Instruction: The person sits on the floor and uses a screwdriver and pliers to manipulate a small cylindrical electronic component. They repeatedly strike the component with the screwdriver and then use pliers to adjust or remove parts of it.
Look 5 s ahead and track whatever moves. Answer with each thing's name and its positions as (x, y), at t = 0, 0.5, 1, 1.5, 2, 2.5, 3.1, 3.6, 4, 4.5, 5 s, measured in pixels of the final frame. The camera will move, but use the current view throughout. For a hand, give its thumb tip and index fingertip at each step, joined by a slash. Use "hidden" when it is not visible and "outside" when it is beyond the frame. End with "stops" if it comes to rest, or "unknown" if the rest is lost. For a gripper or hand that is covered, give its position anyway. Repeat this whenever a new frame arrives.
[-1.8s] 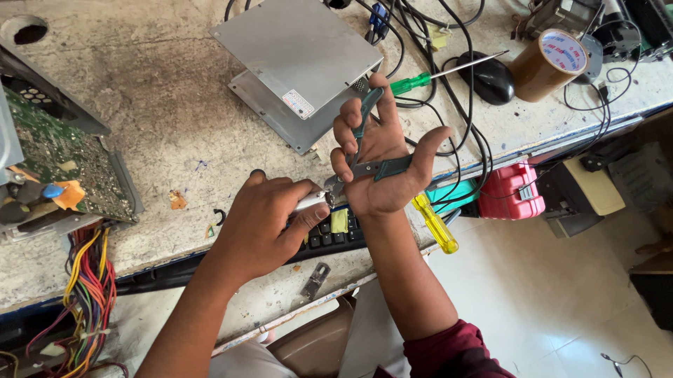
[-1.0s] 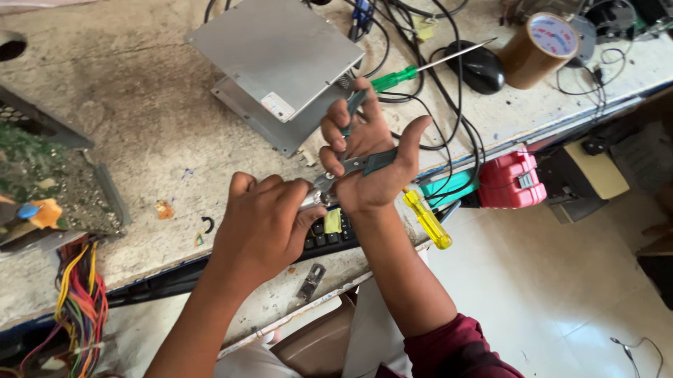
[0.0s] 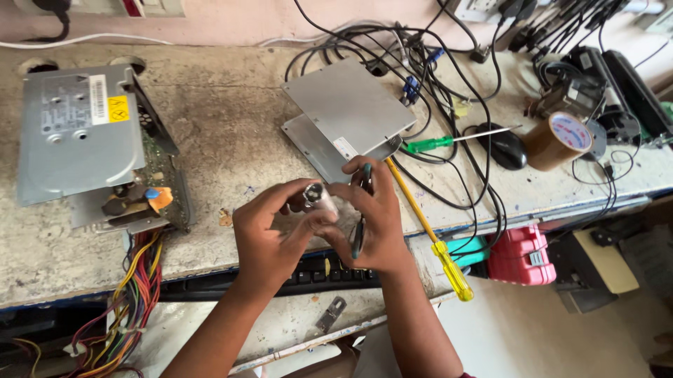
teal-handled cutting pliers: (364, 205) (361, 205) (368, 205) (364, 209) (367, 213) (375, 216) (393, 209) (390, 221) (394, 222) (398, 216) (375, 220)
small silver cylindrical capacitor: (320, 201) (327, 201) (337, 197) (335, 199) (339, 205) (325, 203) (340, 209) (341, 212) (344, 215) (351, 231) (323, 226)
left hand: (335, 214)/(319, 184) (326, 211)/(319, 193) (319, 212)/(324, 201) (324, 218)/(320, 205) (335, 224)/(330, 197) (336, 218)/(331, 194) (352, 226)/(351, 202) (347, 226)/(351, 206) (346, 229)/(347, 204) (342, 235)/(348, 214) (327, 241)/(324, 215)
right hand: (321, 227)/(331, 189) (324, 214)/(332, 189) (333, 206)/(340, 186) (329, 210)/(339, 191) (335, 217)/(340, 198) (426, 235)/(425, 161) (457, 248)/(465, 163) (419, 277)/(460, 199) (468, 240)/(449, 190) (470, 186)/(433, 173) (454, 180)/(420, 168)

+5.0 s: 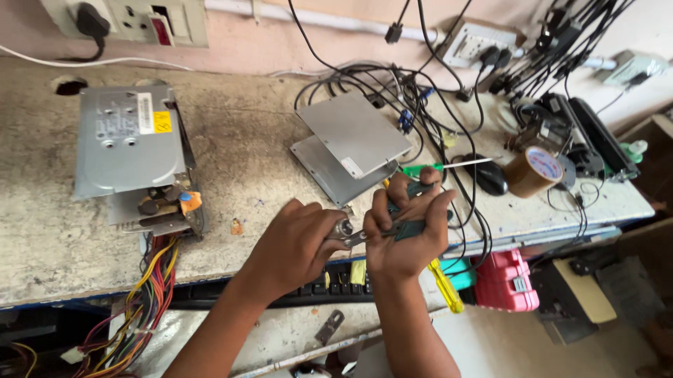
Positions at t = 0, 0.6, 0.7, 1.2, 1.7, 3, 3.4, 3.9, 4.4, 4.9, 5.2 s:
teal-handled cutting pliers: (385, 225) (355, 183) (355, 189) (353, 177) (338, 185) (365, 188) (374, 185) (373, 180) (364, 175) (385, 185) (387, 170)
small silver cylindrical capacitor: (340, 229) (320, 215) (320, 231) (296, 204) (294, 219) (326, 206) (337, 203) (323, 201) (324, 199) (344, 211) (329, 199)
left hand: (342, 242)/(341, 219) (316, 214)/(316, 234) (313, 212)/(316, 243) (295, 185)/(310, 222) (297, 192)/(303, 236) (331, 216)/(327, 222) (328, 215)/(328, 190) (332, 207)/(330, 200) (321, 197)/(326, 216) (348, 221)/(336, 213) (336, 210)/(327, 197)
right hand: (451, 191)/(423, 182) (399, 135)/(364, 135) (393, 137)/(358, 144) (384, 191)/(380, 113) (406, 179)/(377, 102) (428, 186)/(403, 156) (430, 170)/(402, 143) (449, 162)/(415, 126) (447, 184)/(411, 102) (452, 167)/(417, 151) (465, 159)/(423, 128)

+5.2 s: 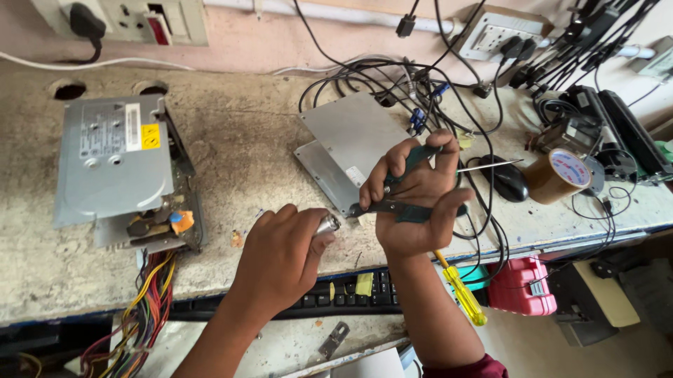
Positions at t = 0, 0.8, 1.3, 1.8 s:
teal-handled cutting pliers: (387, 201) (357, 222) (373, 230) (394, 209)
small silver cylindrical capacitor: (326, 225) (327, 236) (337, 237) (342, 238)
left hand: (332, 237)/(324, 222) (325, 237)/(320, 246) (336, 243)/(327, 244) (349, 251)/(337, 236)
right hand: (477, 194)/(429, 151) (441, 235)/(374, 148) (434, 244)/(378, 185) (481, 220)/(428, 145)

